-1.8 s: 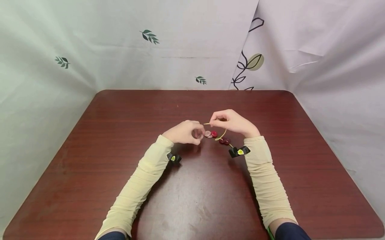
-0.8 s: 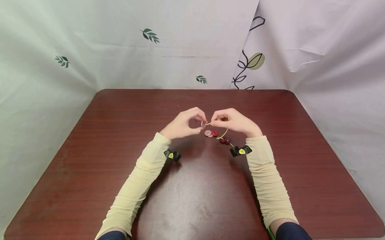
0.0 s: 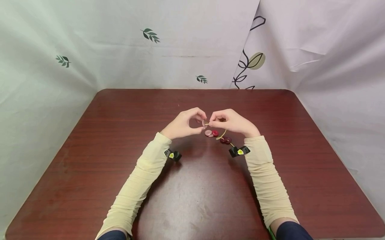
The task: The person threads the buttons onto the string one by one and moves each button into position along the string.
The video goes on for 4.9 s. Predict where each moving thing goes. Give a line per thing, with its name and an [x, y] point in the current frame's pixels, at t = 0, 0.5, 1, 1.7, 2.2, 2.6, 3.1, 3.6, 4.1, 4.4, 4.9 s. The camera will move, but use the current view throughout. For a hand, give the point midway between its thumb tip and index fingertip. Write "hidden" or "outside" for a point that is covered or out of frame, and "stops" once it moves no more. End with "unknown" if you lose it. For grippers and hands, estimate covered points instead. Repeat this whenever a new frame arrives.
yellow string: [225, 133] [224, 133] [223, 133] [223, 132] [224, 132] [224, 131] [224, 129] [227, 127] [225, 126] [221, 125] [218, 126]
pale pink button: [204, 124] [205, 123] [207, 124] [207, 123] [207, 123] [208, 119] [209, 117] [212, 116] [214, 119] [214, 120] [214, 124]
left hand: [203, 125] [202, 125] [203, 126] [204, 124] [202, 123] [202, 123] [202, 122] [199, 119] [196, 115] [194, 112] [192, 110]
right hand: [208, 127] [207, 127] [206, 126] [206, 123] [207, 124] [207, 120] [210, 117] [212, 116] [213, 119] [213, 121] [215, 124]

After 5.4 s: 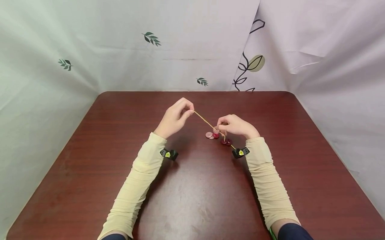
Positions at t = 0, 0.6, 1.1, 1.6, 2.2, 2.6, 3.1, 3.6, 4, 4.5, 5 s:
yellow string: [214, 128] [213, 129] [212, 129] [212, 129] [211, 131] [206, 133] [204, 138] [221, 132] [223, 132] [226, 132] [227, 131]
pale pink button: [216, 130] [219, 134] [222, 138] stops
left hand: [191, 111] [189, 109] [186, 108] [185, 108] [186, 108] [188, 111] [196, 117] [198, 119] [198, 116] [203, 120] [209, 132]
right hand: [217, 130] [220, 135] [223, 139] [225, 140] [223, 135] [213, 121] [199, 118] [203, 123] [205, 122] [210, 124] [210, 122]

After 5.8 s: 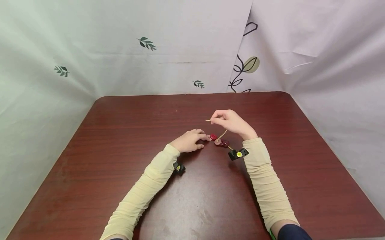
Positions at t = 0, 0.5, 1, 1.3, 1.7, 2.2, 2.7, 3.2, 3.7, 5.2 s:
pale pink button: [205, 137] [201, 138] [200, 139] [199, 137] [199, 130] [198, 125] [199, 124] [200, 125] [202, 124] [204, 122]
left hand: [204, 144] [199, 142] [198, 141] [198, 139] [198, 132] [199, 125] [199, 125] [200, 125] [200, 125] [197, 123]
right hand: [209, 122] [210, 122] [210, 123] [210, 123] [210, 125] [205, 127] [203, 127] [201, 127] [200, 126] [202, 124]

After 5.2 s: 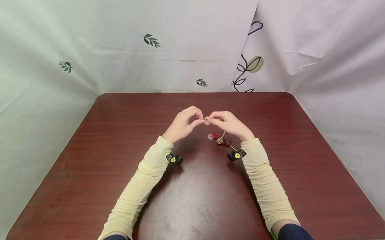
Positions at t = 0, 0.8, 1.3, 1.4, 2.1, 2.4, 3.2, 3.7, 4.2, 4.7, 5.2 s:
yellow string: [224, 133] [217, 132] [214, 132] [214, 132] [215, 132] [214, 133] [209, 135] [211, 134] [220, 132] [222, 132] [224, 132]
pale pink button: [207, 121] [209, 124] [210, 127] [211, 128] [214, 132] [217, 134] [217, 143] stops
left hand: [201, 122] [197, 117] [195, 113] [195, 114] [193, 114] [191, 114] [191, 116] [194, 117] [201, 120] [207, 132] [210, 146]
right hand: [205, 123] [209, 126] [211, 130] [211, 131] [216, 133] [217, 136] [213, 129] [201, 121] [207, 123] [209, 125] [210, 127]

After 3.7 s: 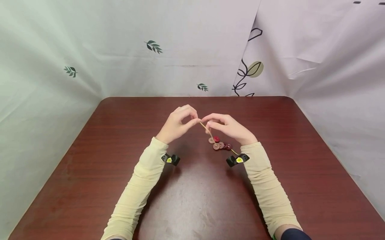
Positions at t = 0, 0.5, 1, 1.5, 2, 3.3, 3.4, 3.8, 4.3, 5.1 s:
yellow string: [212, 137] [221, 135] [223, 135] [225, 135] [227, 136] stops
pale pink button: [211, 141] [211, 141] [211, 141] [212, 141] [210, 142] [204, 149] [204, 149] [203, 147] [200, 141] [200, 132]
left hand: [196, 121] [202, 123] [209, 135] [212, 149] [208, 148] [202, 153] [202, 154] [202, 154] [199, 145] [199, 135]
right hand: [202, 124] [208, 127] [210, 129] [211, 130] [211, 132] [211, 135] stops

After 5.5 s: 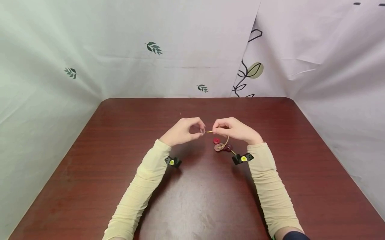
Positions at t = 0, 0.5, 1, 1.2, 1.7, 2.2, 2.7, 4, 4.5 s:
yellow string: [228, 139] [227, 139] [226, 139] [226, 139] [226, 140] [225, 140] [223, 139] [223, 138] [215, 136]
pale pink button: [203, 131] [204, 130] [205, 130] [205, 130] [206, 131] [205, 130] [206, 128] [210, 126] [212, 127]
left hand: [200, 133] [202, 132] [203, 132] [203, 133] [203, 133] [204, 132] [205, 130] [201, 127] [196, 121]
right hand: [212, 134] [211, 132] [209, 132] [209, 132] [207, 132] [206, 133] [205, 131] [209, 129] [212, 130]

